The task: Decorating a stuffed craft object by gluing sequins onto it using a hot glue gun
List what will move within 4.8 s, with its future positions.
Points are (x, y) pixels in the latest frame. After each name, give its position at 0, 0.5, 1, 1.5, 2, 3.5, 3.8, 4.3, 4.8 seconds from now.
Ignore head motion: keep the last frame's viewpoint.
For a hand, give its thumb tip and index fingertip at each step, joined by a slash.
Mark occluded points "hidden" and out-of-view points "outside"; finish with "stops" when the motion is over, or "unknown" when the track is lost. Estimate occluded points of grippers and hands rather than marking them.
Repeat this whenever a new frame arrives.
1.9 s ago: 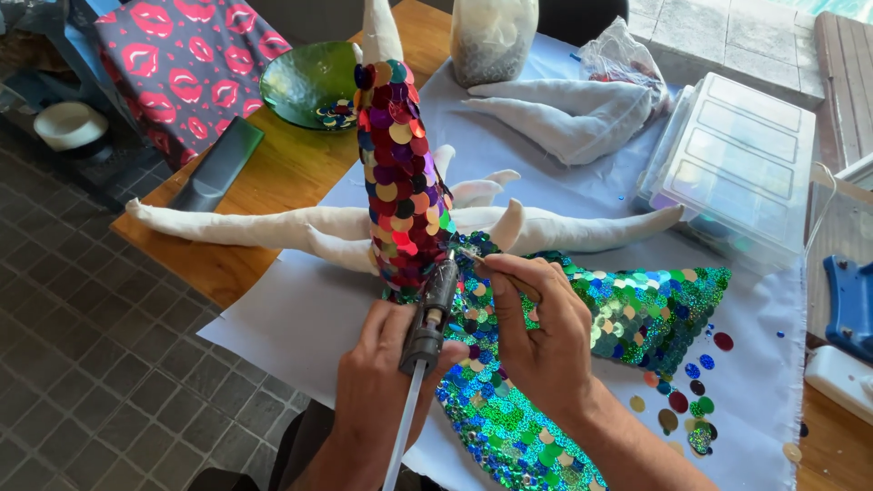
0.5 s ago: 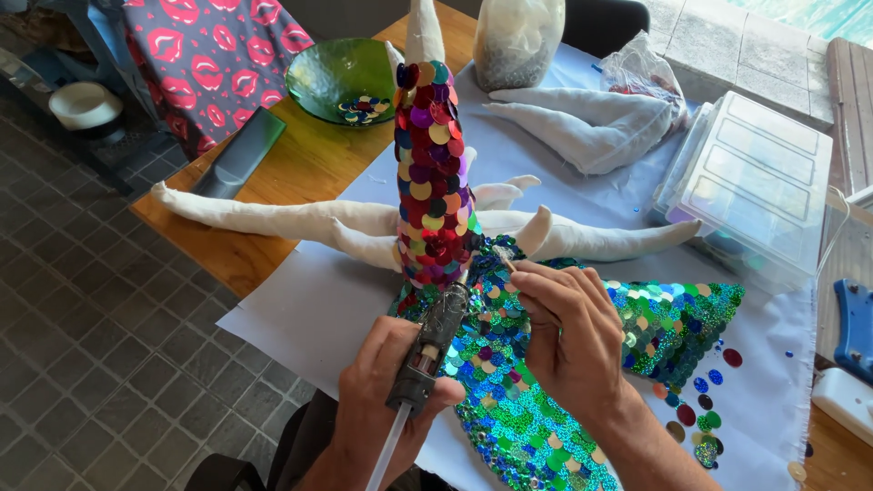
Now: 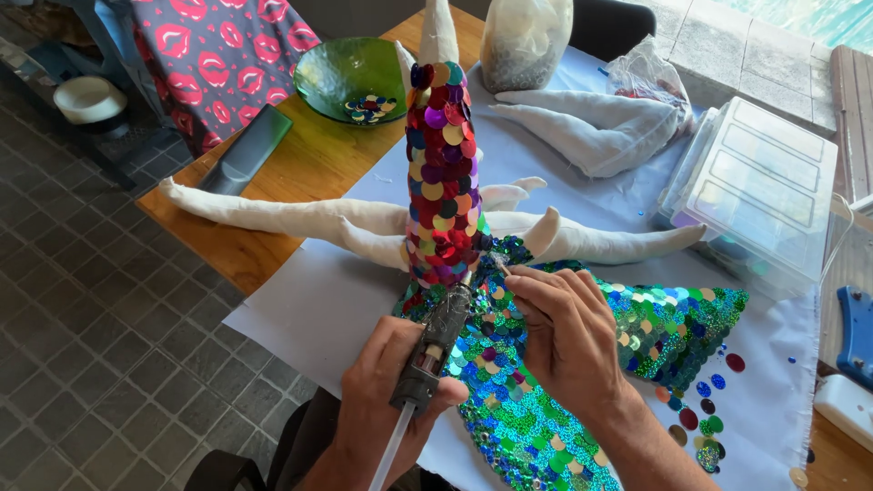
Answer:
black hot glue gun: (432, 349) (433, 352) (429, 358) (433, 378) (433, 451) (410, 408) (429, 403) (443, 362) (432, 357)
wooden-handled sequin picking tool: (525, 284) (526, 284) (517, 291) (547, 300) outside (781, 360) (783, 369) (791, 373) (778, 361)
left hand: (458, 389)/(434, 344) (459, 394)/(433, 342) (455, 398)/(431, 346) (456, 419)/(431, 367) outside/(445, 433) (432, 434)/(437, 406) (453, 454)/(445, 385) (468, 403)/(449, 353) (462, 376)/(449, 351)
right hand: (525, 303)/(511, 283) (531, 305)/(517, 286) (516, 312)/(503, 291) (543, 316)/(539, 292) outside (769, 349)/(760, 356) (779, 357)/(772, 353) (783, 351)/(773, 369) (767, 346)/(762, 352)

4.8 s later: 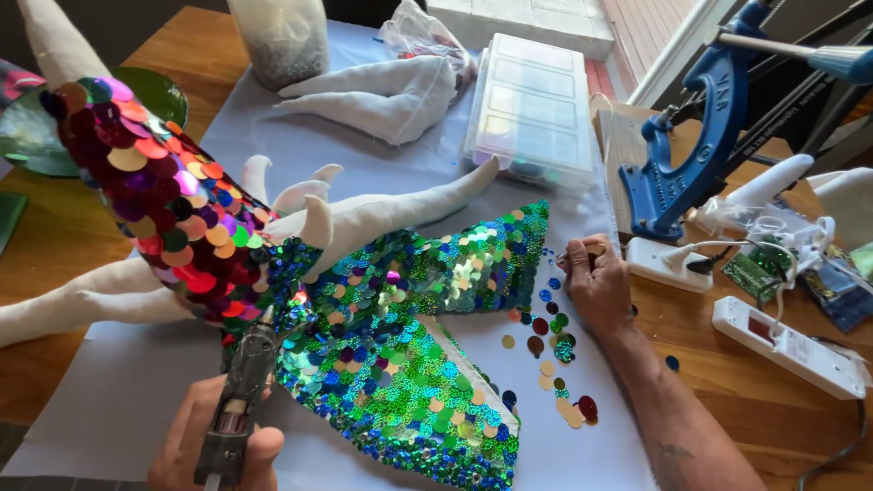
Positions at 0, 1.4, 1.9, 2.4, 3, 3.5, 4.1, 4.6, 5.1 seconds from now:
black hot glue gun: (237, 405) (290, 345) (291, 340) (291, 341) (290, 352) (297, 364) (302, 376) (294, 380) (291, 382)
wooden-handled sequin picking tool: (584, 252) (600, 249) (601, 249) (600, 251) (622, 245) (378, 290) (316, 287) (309, 298) (306, 296)
left hand: (270, 411)/(267, 386) (334, 362)/(281, 360) (336, 356)/(275, 363) (336, 356)/(271, 369) (333, 370)/(279, 359) (340, 385)/(277, 370) (346, 403)/(280, 371) (338, 403)/(271, 367) (336, 404)/(271, 372)
right hand: (571, 244)/(572, 250) (588, 237)/(585, 252) (591, 236)/(586, 252) (589, 238)/(584, 251) (619, 232)/(611, 245) (368, 296)/(354, 283) (306, 295)/(295, 276) (295, 306)/(283, 287) (292, 305)/(275, 286)

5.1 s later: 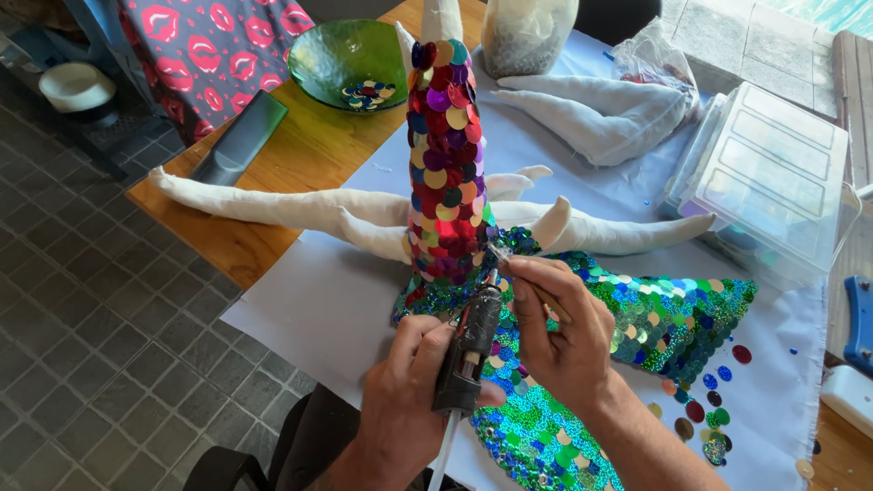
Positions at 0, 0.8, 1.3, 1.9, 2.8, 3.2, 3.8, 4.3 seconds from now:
black hot glue gun: (469, 352) (472, 356) (464, 363) (424, 383) (423, 380) (463, 368) (490, 321) (491, 315)
wooden-handled sequin picking tool: (536, 286) (584, 313) (833, 364) (858, 368) (863, 368) (820, 369) stops
left hand: (504, 391)/(454, 334) (508, 398)/(462, 348) (495, 405)/(460, 352) (455, 423)/(423, 369) (456, 413)/(420, 372) (502, 417)/(461, 351) (526, 358)/(461, 333) (527, 351)/(458, 336)
right hand: (518, 288)/(511, 265) (571, 317)/(568, 293) (862, 348)/(855, 365) (859, 350)/(843, 360) (853, 346)/(839, 354) (826, 349)/(819, 362) (820, 346)/(799, 363) (818, 348)/(801, 359)

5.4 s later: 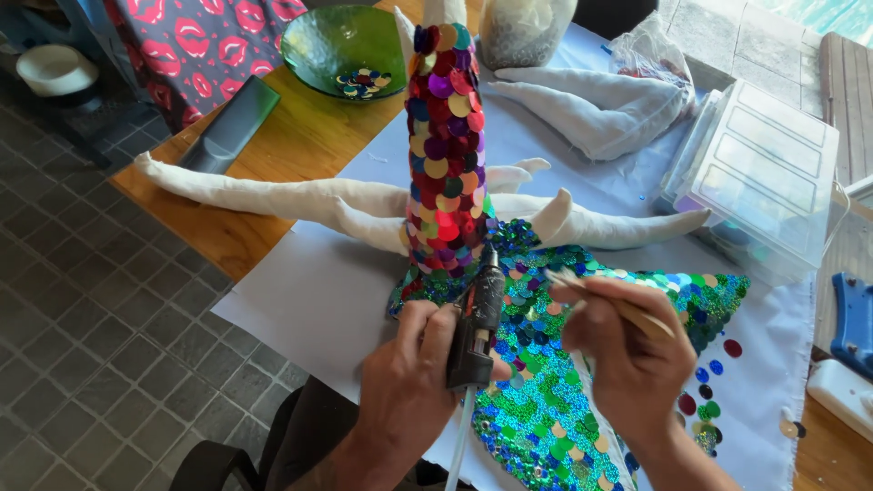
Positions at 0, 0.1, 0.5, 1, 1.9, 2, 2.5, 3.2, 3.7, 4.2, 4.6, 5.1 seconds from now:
black hot glue gun: (477, 329) (479, 330) (481, 333) (479, 373) (435, 335) (432, 328) (438, 331) (433, 337) (431, 340) (427, 349) (424, 350) (421, 357)
wooden-handled sequin picking tool: (611, 303) (588, 282) (544, 265) (576, 296) (563, 294) (553, 292) (537, 294) (538, 293) (537, 289) (535, 293) (534, 292) (545, 296)
tiny blue sequin: (544, 271) (524, 253) (490, 240) hidden hidden hidden hidden hidden hidden hidden hidden hidden
left hand: (511, 370)/(453, 315) (512, 371)/(451, 315) (513, 377)/(454, 316) (509, 409)/(458, 348) (471, 392)/(438, 324) (468, 386)/(434, 319) (473, 391)/(439, 323) (471, 397)/(438, 328) (463, 397)/(432, 332) (460, 407)/(433, 337) (459, 408)/(431, 338) (452, 418)/(428, 343)
right hand: (599, 304)/(591, 284) (572, 282)/(565, 265) (530, 269)/(524, 248) (559, 294)/(552, 279) (540, 296)/(537, 282) (532, 293)/(532, 279) (513, 289)/(512, 277) (516, 288)/(514, 277) (518, 291)/(518, 274) (514, 290)/(516, 276) (514, 292)/(513, 278) (527, 293)/(528, 281)

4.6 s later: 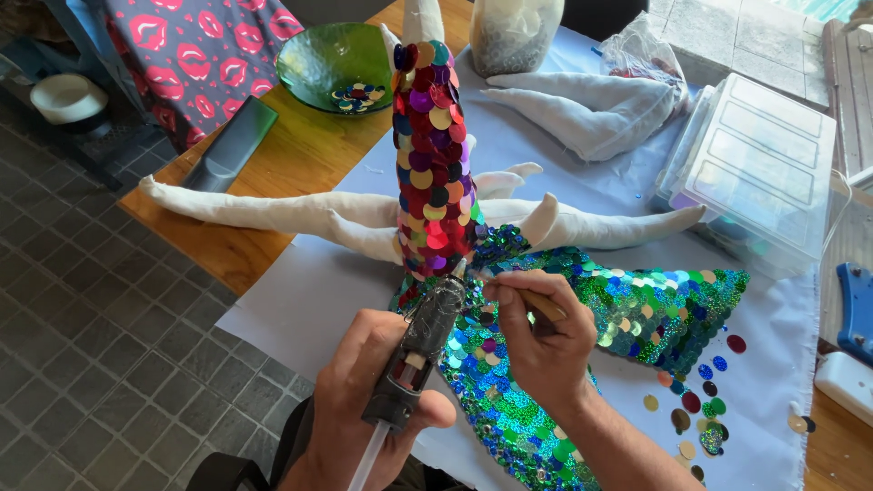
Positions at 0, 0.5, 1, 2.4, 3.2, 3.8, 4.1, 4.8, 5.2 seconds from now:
black hot glue gun: (416, 353) (413, 360) (403, 359) (391, 446) (371, 440) (363, 438) (367, 438) (369, 432) (363, 432)
wooden-handled sequin picking tool: (525, 293) (535, 297) (595, 323) (542, 338) (550, 346) (530, 350) (548, 340) (560, 293) (529, 270)
left hand: (449, 408)/(425, 341) (442, 418)/(421, 347) (452, 364)/(421, 337) (424, 449)/(416, 439) (406, 437)/(401, 432) (394, 433)/(394, 432) (399, 435)/(394, 434) (401, 430)/(397, 430) (398, 428)/(392, 421)
right hand: (506, 293)/(505, 280) (518, 294)/(518, 282) (571, 308)/(567, 303) (522, 342)/(518, 339) (528, 345)/(525, 339) (513, 350)/(512, 345) (530, 337)/(527, 341) (541, 287)/(538, 281) (514, 271)/(511, 260)

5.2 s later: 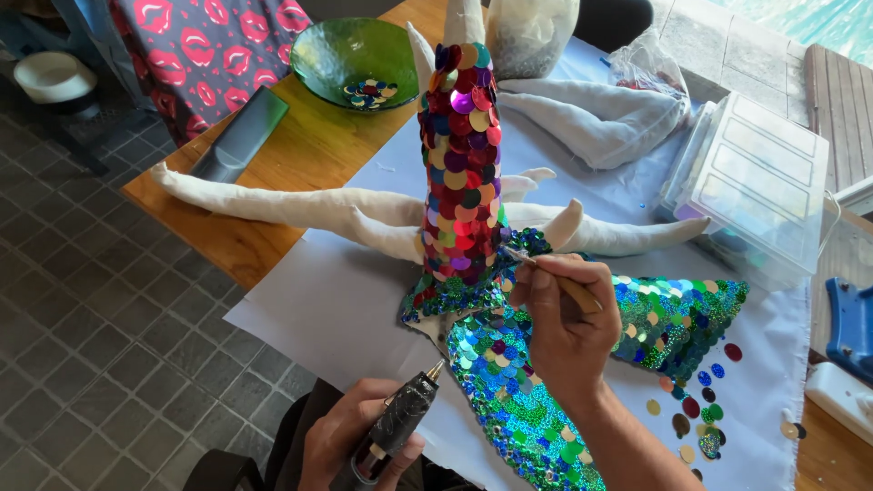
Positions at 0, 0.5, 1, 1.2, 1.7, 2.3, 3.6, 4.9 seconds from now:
wooden-handled sequin picking tool: (557, 278) (544, 284) (557, 284) (559, 283) (558, 281) (560, 285) (545, 290) (546, 300)
right hand: (542, 278)/(539, 267) (525, 279)/(526, 268) (541, 279)/(540, 269) (543, 279)/(543, 267) (543, 278)/(541, 266) (541, 281)/(542, 270) (523, 283)/(526, 270) (525, 299)/(526, 288)

